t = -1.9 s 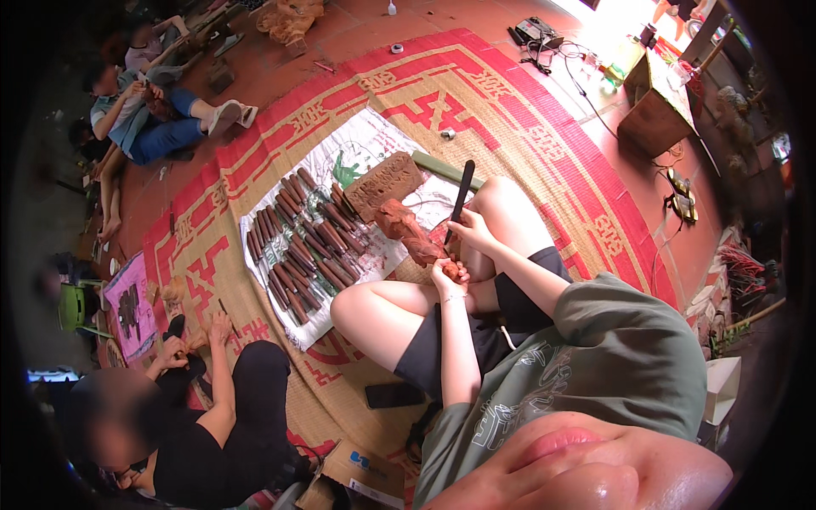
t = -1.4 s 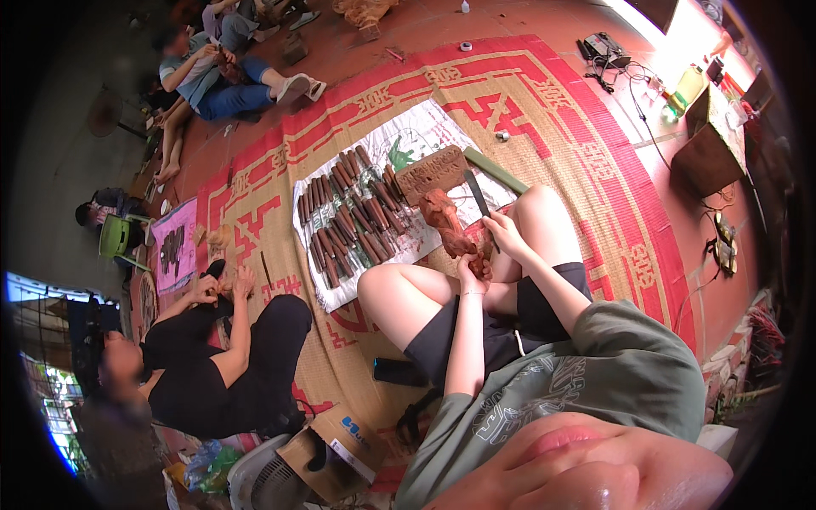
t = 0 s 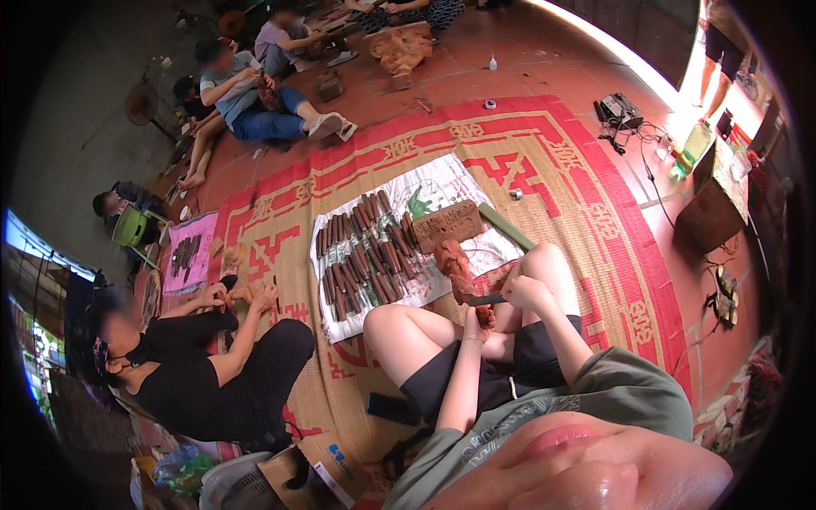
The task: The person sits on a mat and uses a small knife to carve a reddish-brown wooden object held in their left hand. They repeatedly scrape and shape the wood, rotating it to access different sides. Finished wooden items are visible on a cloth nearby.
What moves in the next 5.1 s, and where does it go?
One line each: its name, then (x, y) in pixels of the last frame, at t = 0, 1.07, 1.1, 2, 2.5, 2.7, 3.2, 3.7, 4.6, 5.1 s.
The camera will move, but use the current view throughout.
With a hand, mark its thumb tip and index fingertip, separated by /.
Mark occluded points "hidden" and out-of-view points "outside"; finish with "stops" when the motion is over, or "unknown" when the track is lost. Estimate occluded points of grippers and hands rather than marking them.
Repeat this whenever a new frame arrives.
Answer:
dark metal carving knife: (490, 300) (515, 299) (515, 300) (501, 293) (501, 303) (504, 300) (498, 288) (513, 282) (515, 271) (526, 265)
right hand: (505, 294)/(507, 296) (537, 289)/(541, 282) (537, 289)/(541, 283) (508, 298)/(514, 295) (505, 310)/(509, 306) (512, 304)/(515, 300) (505, 300)/(497, 282) (491, 291)/(487, 289) (493, 290)/(493, 290) (499, 279)/(497, 280)

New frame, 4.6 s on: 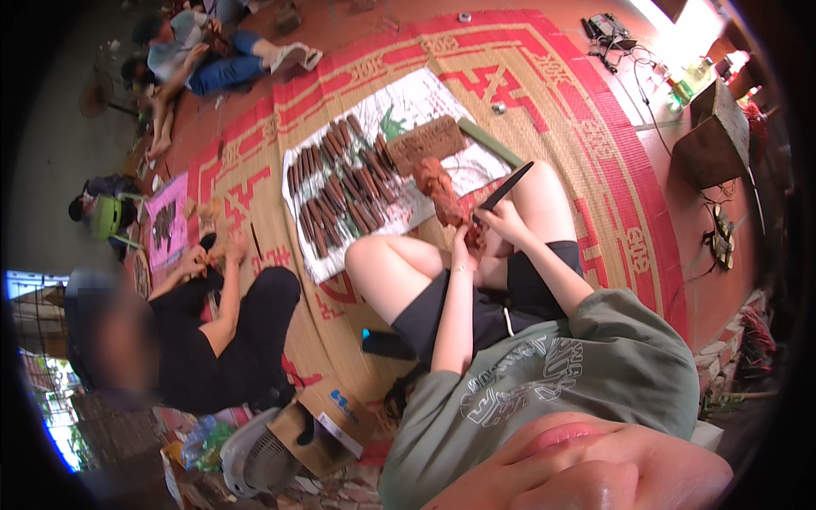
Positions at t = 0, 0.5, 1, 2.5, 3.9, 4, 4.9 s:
dark metal carving knife: (502, 190) (514, 184) (462, 163) (444, 163) (444, 159) (451, 157) (463, 177)
right hand: (480, 212)/(479, 211) (486, 199)/(483, 200) (458, 192)/(460, 185) (441, 193)/(438, 188) (443, 185)/(442, 182) (444, 184)/(443, 183) (463, 202)/(465, 197)

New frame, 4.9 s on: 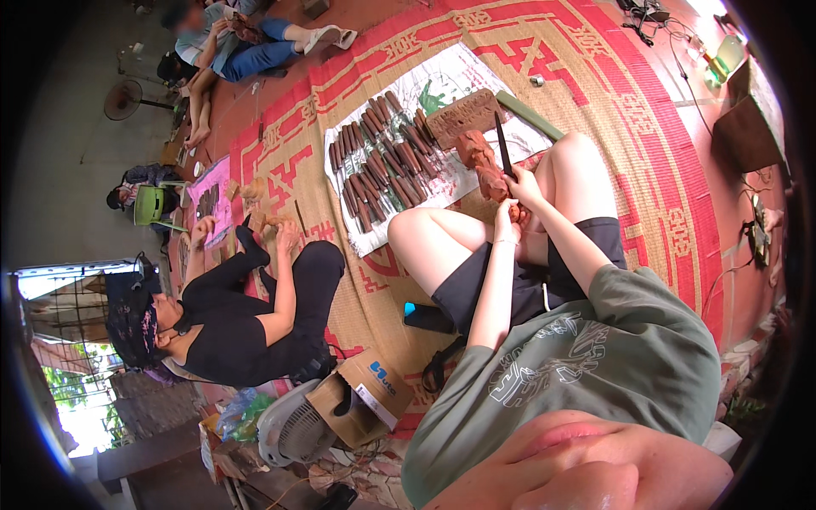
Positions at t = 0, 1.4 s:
dark metal carving knife: (504, 150) (523, 135)

